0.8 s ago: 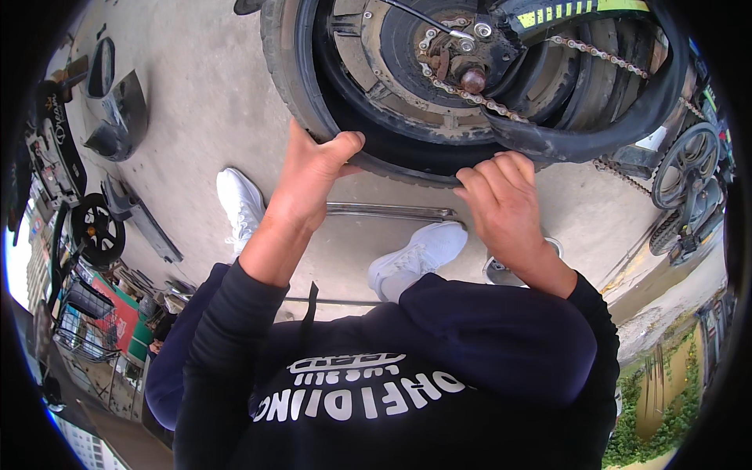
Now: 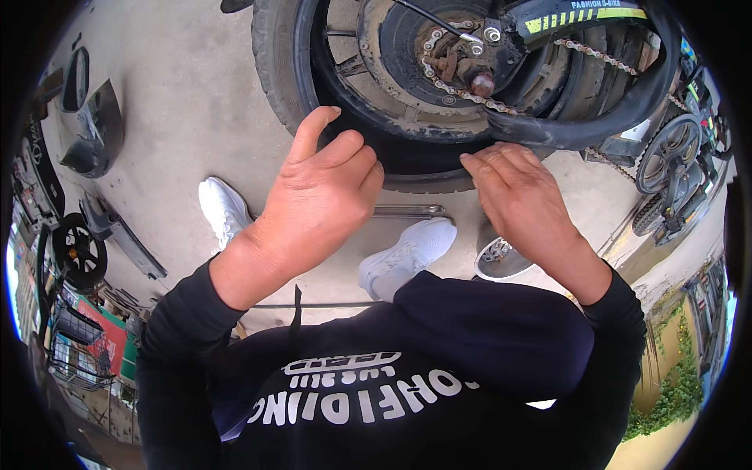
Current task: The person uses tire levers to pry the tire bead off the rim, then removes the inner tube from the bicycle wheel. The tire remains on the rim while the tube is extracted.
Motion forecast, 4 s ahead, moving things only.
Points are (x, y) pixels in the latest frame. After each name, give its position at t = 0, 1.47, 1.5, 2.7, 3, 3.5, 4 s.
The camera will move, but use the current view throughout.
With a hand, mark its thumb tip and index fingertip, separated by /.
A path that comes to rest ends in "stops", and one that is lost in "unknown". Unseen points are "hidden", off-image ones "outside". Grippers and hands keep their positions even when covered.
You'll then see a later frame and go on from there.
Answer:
black rubber tire: (394, 180) (400, 167) (398, 168) (383, 165) (388, 165) (407, 174) (400, 179)
left hand: (346, 186)/(364, 165) (321, 164)/(333, 151) (319, 164)/(331, 149) (381, 217)/(404, 176) (384, 220)/(406, 179) (346, 185)/(367, 155) (355, 206)/(385, 165)
right hand: (486, 192)/(467, 159) (509, 178)/(493, 159) (507, 184)/(492, 164) (429, 179)/(415, 156) (440, 170)/(414, 149) (497, 188)/(467, 154) (492, 214)/(473, 186)

